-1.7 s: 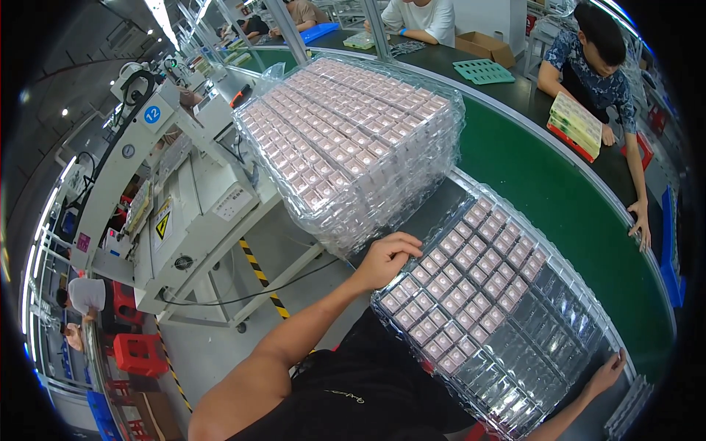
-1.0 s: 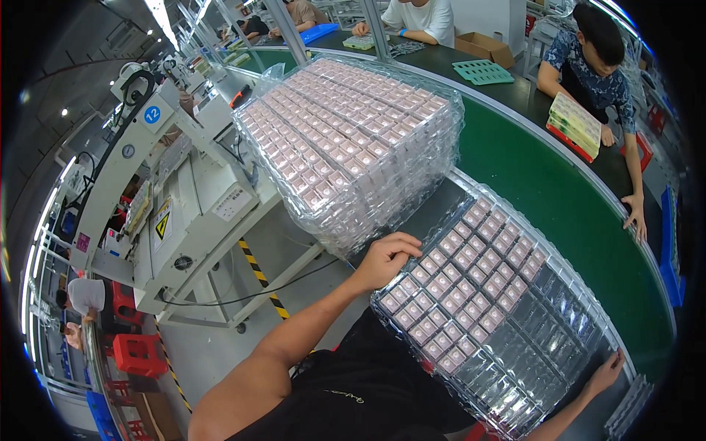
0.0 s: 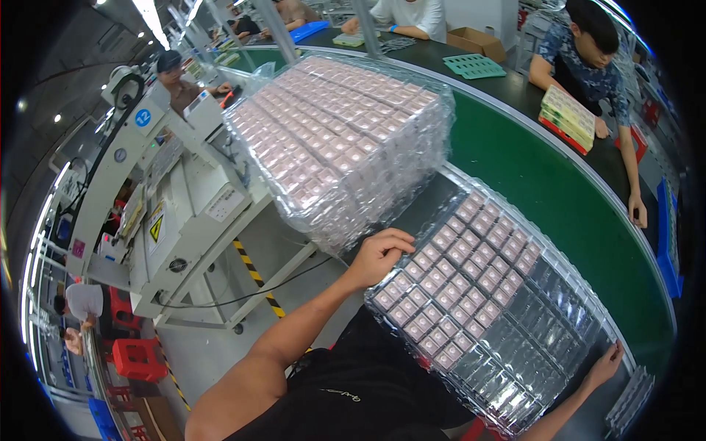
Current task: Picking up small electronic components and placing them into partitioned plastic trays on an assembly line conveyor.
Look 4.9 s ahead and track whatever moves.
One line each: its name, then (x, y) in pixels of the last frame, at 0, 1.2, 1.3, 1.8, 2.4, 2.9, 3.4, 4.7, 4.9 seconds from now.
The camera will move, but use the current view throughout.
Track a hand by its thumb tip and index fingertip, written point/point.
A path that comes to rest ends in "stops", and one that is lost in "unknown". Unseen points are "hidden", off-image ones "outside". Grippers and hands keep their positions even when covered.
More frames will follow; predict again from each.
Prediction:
left hand: (396, 250)/(409, 250) (372, 229)/(379, 229) (371, 228)/(379, 225) (387, 232)/(393, 225) (374, 212)/(380, 204) (389, 226)/(398, 226) (406, 237)/(415, 237) (464, 198)/(475, 185) (461, 190)/(471, 179)
right hand: (615, 345)/(618, 340) (609, 342)/(611, 337) (608, 335)/(610, 330) (609, 330)/(609, 327) (606, 317)/(607, 313) (610, 336)/(612, 332) (608, 338)/(610, 334) (607, 368)/(609, 365) (603, 383)/(604, 381)

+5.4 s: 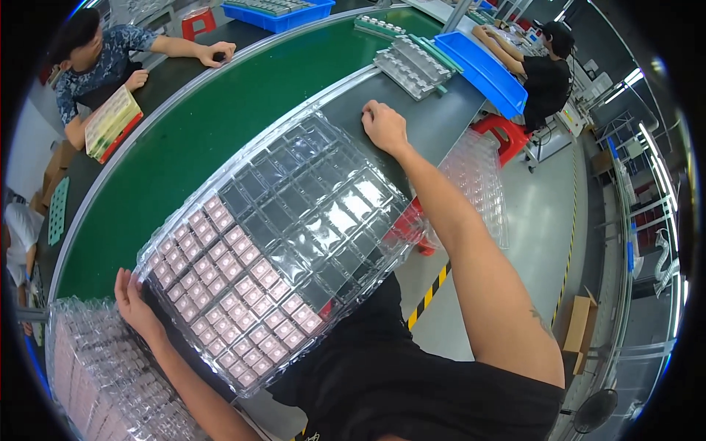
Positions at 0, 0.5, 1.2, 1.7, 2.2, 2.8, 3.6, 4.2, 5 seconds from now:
left hand: (128, 283)/(122, 268) (133, 275)/(128, 261) (137, 274)/(136, 262) stops

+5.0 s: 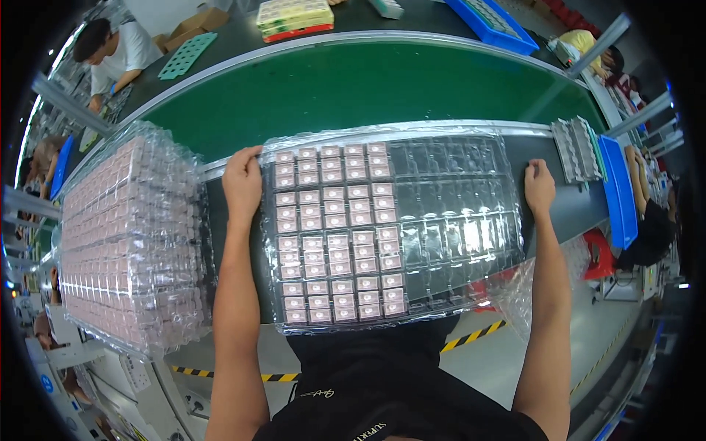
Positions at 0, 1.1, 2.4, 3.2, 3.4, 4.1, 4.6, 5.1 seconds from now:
left hand: (250, 158)/(257, 150) (248, 159)/(252, 150) (261, 153)/(268, 148) (259, 154)/(266, 148) (264, 152)/(270, 145) (254, 157)/(261, 149) unknown

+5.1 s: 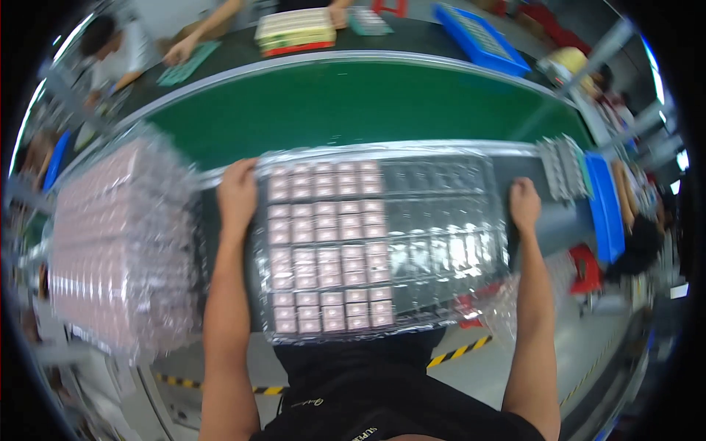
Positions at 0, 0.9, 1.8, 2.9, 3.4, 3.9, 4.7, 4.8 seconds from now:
left hand: (243, 173)/(249, 163) (227, 174)/(232, 165) (220, 178)/(226, 169) unknown
right hand: (513, 182)/(513, 180) (504, 179)/(504, 177) (499, 174)/(499, 171) (508, 178)/(508, 177) unknown

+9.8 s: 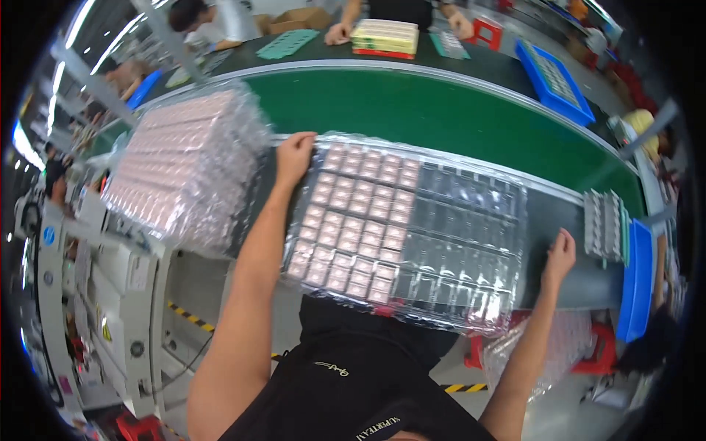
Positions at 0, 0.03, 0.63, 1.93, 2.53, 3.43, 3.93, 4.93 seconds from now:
right hand: (561, 233)/(560, 228) (560, 234)/(559, 229) (561, 239)/(561, 237) (556, 238)/(556, 236) (555, 237)/(554, 233) (528, 233)/(526, 226) (540, 223)/(536, 222) (557, 220)/(555, 218)

